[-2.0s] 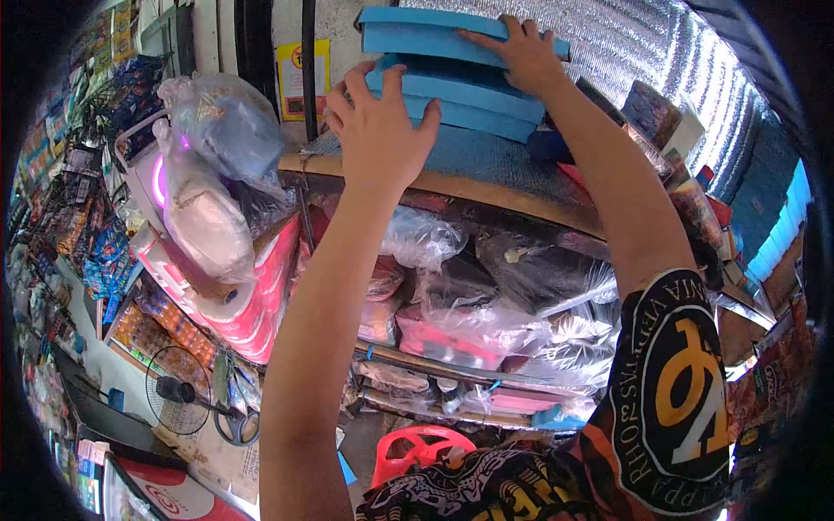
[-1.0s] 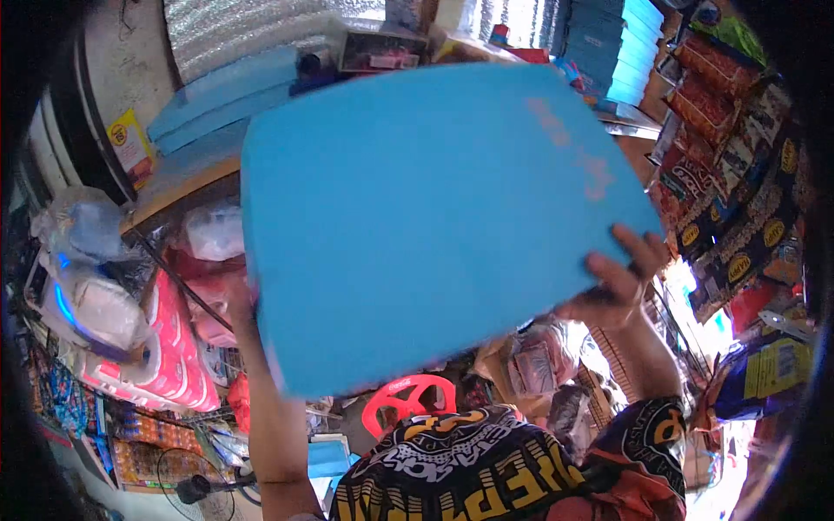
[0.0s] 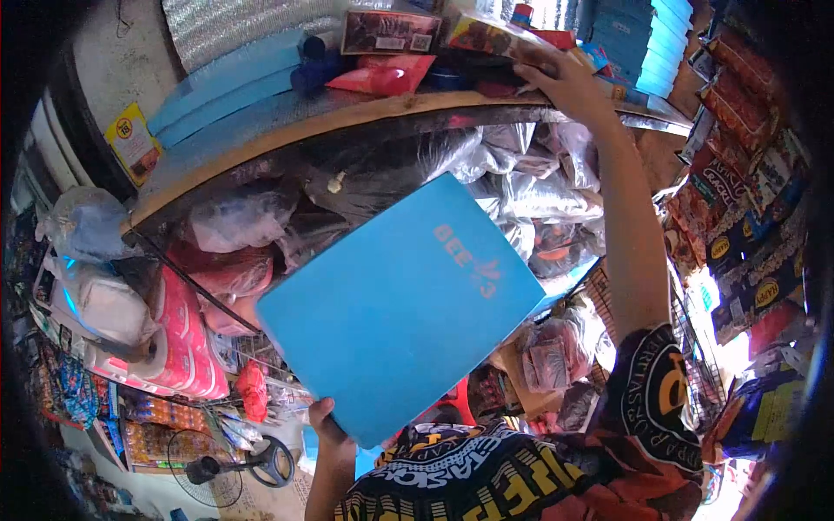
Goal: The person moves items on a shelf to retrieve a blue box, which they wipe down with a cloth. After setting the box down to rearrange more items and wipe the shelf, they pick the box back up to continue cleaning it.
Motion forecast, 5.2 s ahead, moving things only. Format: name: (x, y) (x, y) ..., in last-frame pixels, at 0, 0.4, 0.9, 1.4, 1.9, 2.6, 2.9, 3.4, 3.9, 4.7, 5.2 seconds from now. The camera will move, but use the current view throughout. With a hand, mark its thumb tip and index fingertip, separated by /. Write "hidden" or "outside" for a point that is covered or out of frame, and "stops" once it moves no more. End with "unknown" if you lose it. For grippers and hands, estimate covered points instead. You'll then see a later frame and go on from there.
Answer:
flat blue BEE box: (397, 306) (405, 308) (409, 301) (402, 301) (407, 295) (413, 300) (400, 319) (387, 315) (355, 294) (371, 304) (406, 275)
round purple cloth pad: (489, 72) (489, 72) (489, 72) (452, 68) (467, 45) (405, 307) (471, 236) (468, 211) (467, 255) (471, 232) (351, 344)
long box with colorful paint pattern: (502, 42) (491, 24) (491, 37) (482, 29) (494, 37) (513, 50) stops
left hand: (327, 402)/(336, 363) (332, 397)/(342, 360) (334, 389)/(349, 351) (343, 386)/(353, 350) (340, 379)/(354, 343) (361, 380)/(362, 342) (380, 399)/(355, 354) (376, 417)/(336, 371) (337, 412)/(313, 370) (343, 417)/(327, 368) (302, 387)/(298, 337)
right hand: (515, 68)/(516, 50) (520, 43)/(519, 30) (515, 76)/(508, 62) (488, 56)/(474, 34) (464, 4)/(458, 10) (410, 376)/(380, 329) (451, 256)/(469, 208) (448, 226)/(464, 180) (452, 299)/(451, 254) (441, 276)/(435, 235) (534, 266)/(552, 203)

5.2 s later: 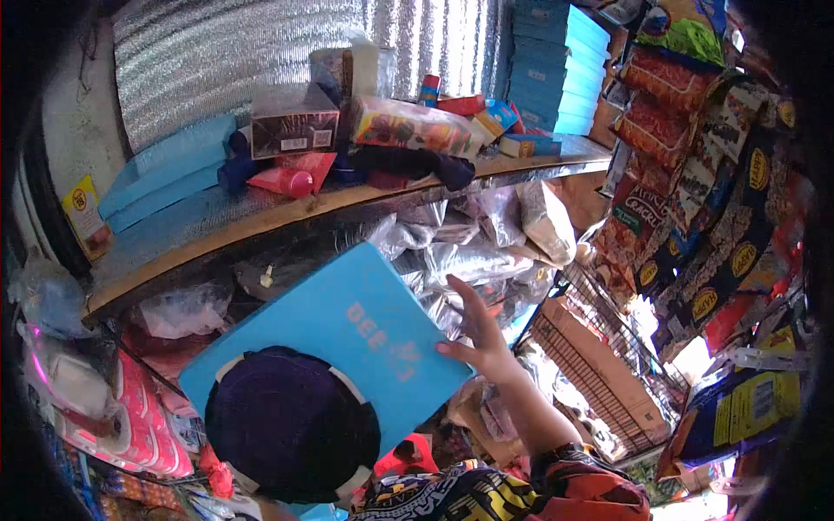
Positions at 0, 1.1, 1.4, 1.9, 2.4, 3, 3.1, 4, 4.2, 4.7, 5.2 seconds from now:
flat blue BEE box: (332, 358) (308, 376) (302, 386) (318, 383) (328, 381) (378, 274) (405, 267) (391, 411) (413, 401) (500, 385) (525, 350)
round purple cloth pad: (292, 423) (264, 396) (253, 389) (227, 385) (244, 381) (105, 261) (139, 250) hidden hidden hidden (202, 266)
left hand: (252, 462)/(244, 418) (302, 396)/(277, 352) (302, 370)/(228, 331) (214, 354)/(196, 333) (277, 356)/(252, 322) (114, 200)/(90, 182) (152, 200)/(130, 179) (213, 416)/(216, 379) (273, 453)/(241, 325) (455, 419)/(434, 362) (454, 360)/(448, 306)
right hand: (439, 342)/(451, 281) (394, 429)/(393, 352) (376, 441)/(374, 361) (400, 440)/(398, 356) (414, 438)/(412, 357) (549, 396)/(524, 339) (563, 376)/(546, 330) (476, 358)/(484, 263) (513, 378)/(514, 314) (558, 392)/(547, 385) (614, 392)/(602, 355)

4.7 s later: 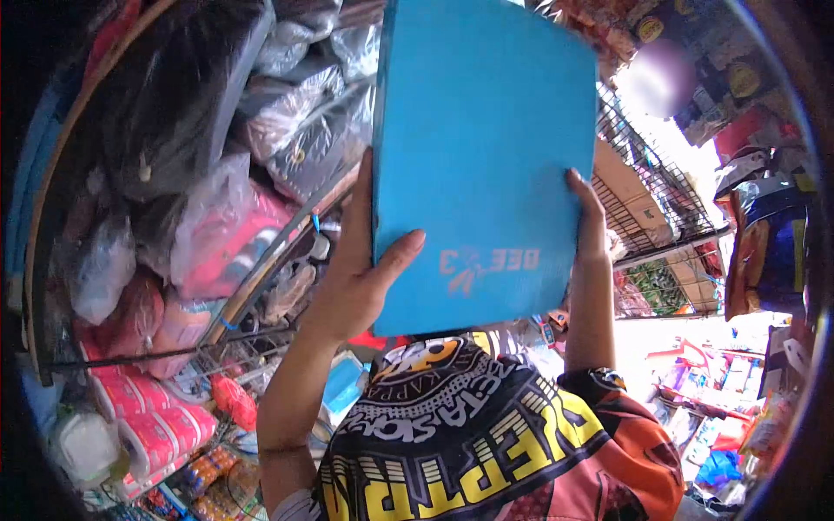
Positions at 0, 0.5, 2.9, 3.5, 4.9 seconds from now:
flat blue BEE box: (482, 169) (528, 64) hidden outside outside
left hand: (426, 239)/(365, 157) (374, 121)/(350, 52) unknown
right hand: (569, 173)/(546, 165) (662, 173)/(628, 115) unknown

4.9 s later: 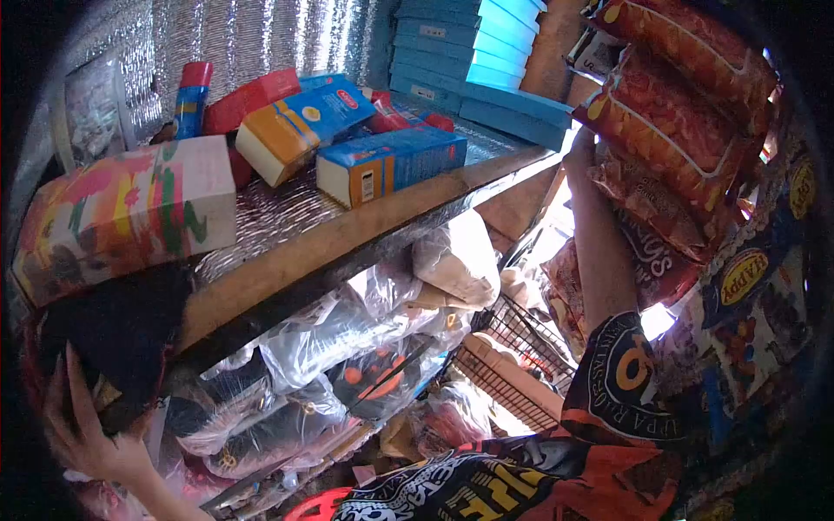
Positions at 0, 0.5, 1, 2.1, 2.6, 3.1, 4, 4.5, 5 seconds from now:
flat blue BEE box: (515, 116) (515, 117) (518, 119) (509, 113) (511, 99) (509, 113) (486, 46) (420, 12) (346, 66)
blue and orange Myra carton: (304, 126) (304, 126) (304, 126) (304, 126) (304, 126) (271, 93) (240, 101) (222, 107) (178, 103)
bunch of red-capped bottles: (394, 112) (394, 112) (394, 112) (394, 112) (394, 112) (370, 125) (330, 125) (313, 133) (285, 149)
right hand: (587, 112)/(576, 106) (590, 115)/(587, 110) (485, 227)/(526, 184) (550, 153)/(527, 90) (552, 132)/(541, 72) (540, 146)/(547, 76) (504, 102)/(558, 18) (447, 73)/outside (352, 93)/(336, 33)

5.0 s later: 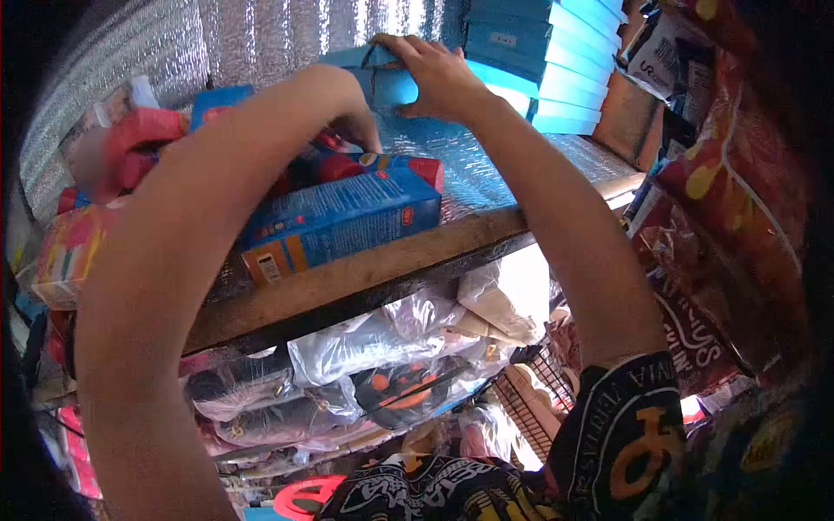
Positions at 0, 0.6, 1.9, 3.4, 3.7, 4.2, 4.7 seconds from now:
flat blue BEE box: (391, 78) (388, 74) (384, 108) (328, 135) stops
dark navy rag: (128, 329) (128, 329) (128, 329) (128, 329) (106, 320) (293, 51) (406, 76)
blue and orange Myra carton: (222, 111) (196, 111) (206, 166) stops
bunch of red-capped bottles: (332, 159) (293, 166) stops
left hand: (378, 167)/(333, 149) (321, 137)/(317, 78) (203, 9)/outside unknown
right hand: (401, 107)/(375, 42) (404, 101)/(384, 34) (428, 137)/(370, 83) (108, 262)/(88, 203) (91, 369)/(82, 316) unknown

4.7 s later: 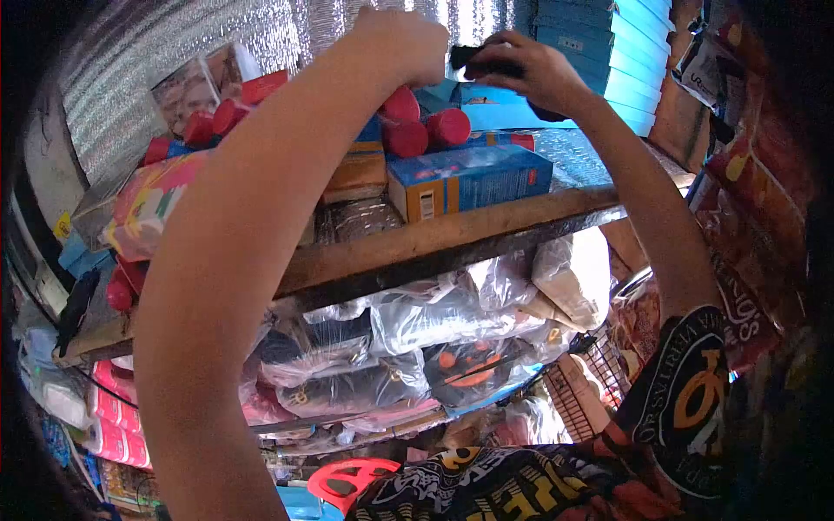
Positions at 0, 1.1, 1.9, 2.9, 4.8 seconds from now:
dark navy rag: (502, 72) (485, 93) (462, 95) (514, 100) (227, 91)
left hand: (426, 76)/(419, 55) (425, 80)/(415, 56) (427, 89)/(405, 65) (427, 29)/(441, 17) (46, 252)/(34, 242)
right hand: (485, 81)/(477, 59) (463, 98)/(454, 86) (458, 103)/(446, 94) (483, 80)/(476, 71) (179, 101)/(158, 89)

